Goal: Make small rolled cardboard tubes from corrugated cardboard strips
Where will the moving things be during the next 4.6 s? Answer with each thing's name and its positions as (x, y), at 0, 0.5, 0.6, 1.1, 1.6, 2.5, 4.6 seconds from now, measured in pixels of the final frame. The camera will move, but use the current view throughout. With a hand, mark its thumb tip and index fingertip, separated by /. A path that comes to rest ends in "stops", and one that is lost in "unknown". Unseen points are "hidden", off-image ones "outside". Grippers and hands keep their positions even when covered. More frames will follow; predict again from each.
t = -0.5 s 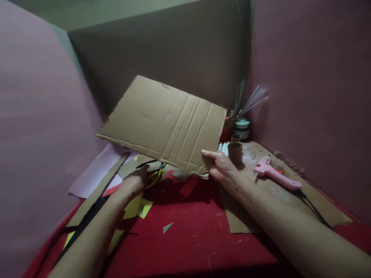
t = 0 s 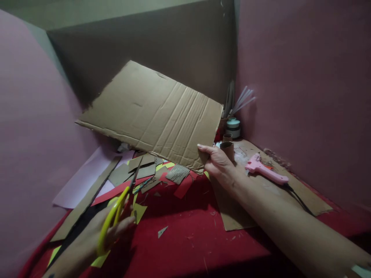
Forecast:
large cardboard sheet: (157, 117) (158, 111) (156, 111) (148, 119) (140, 118) (142, 125) (157, 139)
yellow-handled scissors: (151, 189) (157, 200) (158, 203) (165, 199) (165, 198) (169, 194) (174, 183)
right hand: (197, 148)/(203, 143) (200, 145)/(206, 143) (200, 145)/(206, 143) (196, 151)/(204, 149) (193, 154)/(201, 150) (191, 157)/(197, 151) (187, 160)/(192, 152)

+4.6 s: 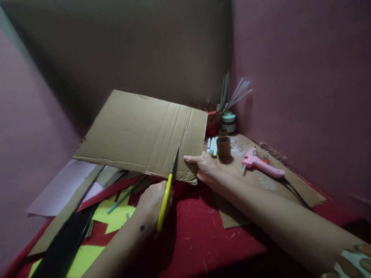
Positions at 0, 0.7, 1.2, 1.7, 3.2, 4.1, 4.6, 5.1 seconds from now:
large cardboard sheet: (148, 135) (147, 138) (148, 142) (148, 150) (155, 154) (150, 155) (151, 163) (152, 170)
yellow-handled scissors: (169, 181) (169, 180) (169, 180) hidden (171, 184) (168, 186) (169, 186) (171, 194)
right hand: (183, 158)/(187, 149) (181, 159)/(185, 150) (182, 162)/(186, 152) (186, 150)/(188, 148) (187, 154)/(187, 150) (184, 156)/(185, 152) (183, 161)/(185, 156) (185, 150)/(188, 145)

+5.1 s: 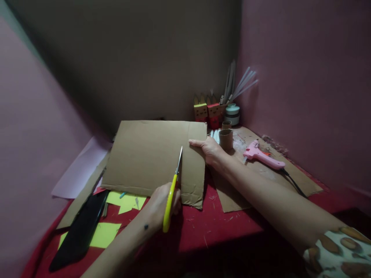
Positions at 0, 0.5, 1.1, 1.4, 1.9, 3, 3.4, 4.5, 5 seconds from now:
large cardboard sheet: (157, 160) (158, 159) (154, 159) (158, 157) (161, 154) (157, 150) (152, 150) (172, 132) (172, 149)
yellow-handled scissors: (174, 182) (174, 174) (173, 175) (174, 175) (177, 166) (175, 167) (175, 169) hidden (78, 163)
left hand: (182, 191)/(178, 198) (183, 187)/(180, 193) (180, 178)/(176, 190) (184, 188)/(181, 189) (188, 180)/(182, 186) (182, 180)/(177, 199) (181, 177)/(174, 190) unknown
right hand: (188, 142)/(190, 137) (190, 143)/(191, 138) (190, 142)/(192, 139) (193, 136)/(194, 135) (195, 137)/(196, 136) (194, 136)/(197, 135) (196, 138)/(199, 137) (201, 129)/(202, 128) (213, 127)/(209, 134)

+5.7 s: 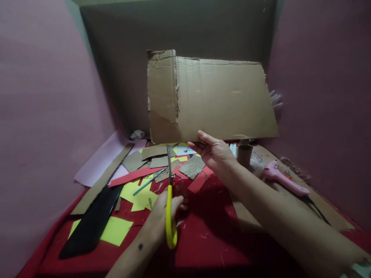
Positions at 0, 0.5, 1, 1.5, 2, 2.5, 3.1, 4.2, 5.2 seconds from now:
large cardboard sheet: (210, 99) (209, 109) (207, 120) (207, 120) (208, 120) (205, 123) (204, 122) (209, 126) (221, 132)
yellow-handled scissors: (170, 193) (176, 181) (179, 176) (180, 175) (180, 177) (181, 176) (179, 176) (180, 173) (178, 170)
left hand: (183, 196)/(182, 195) (185, 193)/(187, 187) (187, 189)/(189, 184) (185, 189)/(186, 186) (188, 188)/(187, 190) (186, 187)/(188, 188) (185, 182)/(187, 187) (181, 178)/(181, 186) (185, 172)/(186, 186)
right hand: (199, 132)/(203, 134) (198, 138)/(201, 139) (200, 143)/(205, 145) (200, 143)/(206, 144) (201, 142)/(207, 144) (200, 145)/(205, 145) (199, 146)/(203, 146) (197, 149)/(200, 150) (195, 153)/(199, 156)

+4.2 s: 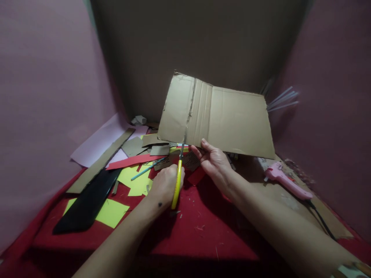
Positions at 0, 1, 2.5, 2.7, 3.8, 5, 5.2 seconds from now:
large cardboard sheet: (217, 117) (229, 125) (109, 111) (90, 110) (113, 112) stops
yellow-handled scissors: (180, 164) (178, 161) (181, 179) (178, 180) (156, 157) (184, 150) (189, 155)
cardboard strip: hidden (181, 128) (168, 154) (168, 154) (214, 111) (203, 163) (208, 168)
left hand: (181, 169)/(180, 177) (186, 163)/(185, 178) (191, 180)/(190, 185) (189, 180)/(188, 186) (174, 165)/(166, 163) (204, 162)/(198, 150) (209, 169)/(205, 157)
right hand: (200, 141)/(204, 142) (198, 145)/(203, 148) (94, 70)/(100, 88) (101, 84)/(108, 99) (217, 120)/(223, 120) (215, 154)/(210, 159) (219, 151)/(216, 157)

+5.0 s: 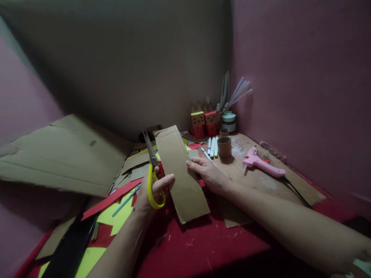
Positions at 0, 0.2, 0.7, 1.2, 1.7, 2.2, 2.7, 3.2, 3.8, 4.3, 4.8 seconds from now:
yellow-handled scissors: (154, 170) (161, 173) (132, 173) (139, 166) (130, 169) (155, 169) (163, 181) (166, 181) (166, 181) (157, 173) (163, 179)
cardboard strip: (181, 175) (187, 177) (194, 197) (202, 198) (189, 164) (208, 140) (203, 146) (203, 147) (203, 147) stops
left hand: (177, 176)/(171, 164) (183, 181)/(180, 168) (152, 166)/(146, 167) (157, 168)/(152, 165) (150, 166)/(143, 163) (165, 172)/(161, 173) (167, 182)/(165, 184) (168, 185)/(167, 183) (168, 187)/(166, 185) (160, 178)/(154, 177) (165, 181)/(163, 182)
right hand: (186, 164)/(185, 169) (190, 160)/(190, 166) (187, 176)/(190, 182) (190, 175)/(192, 178) (191, 165)/(187, 168) (195, 152)/(194, 146) (194, 157)/(195, 151) (192, 162)/(190, 157) (192, 161)/(191, 156) (194, 158)/(193, 152) (191, 162)/(190, 158)

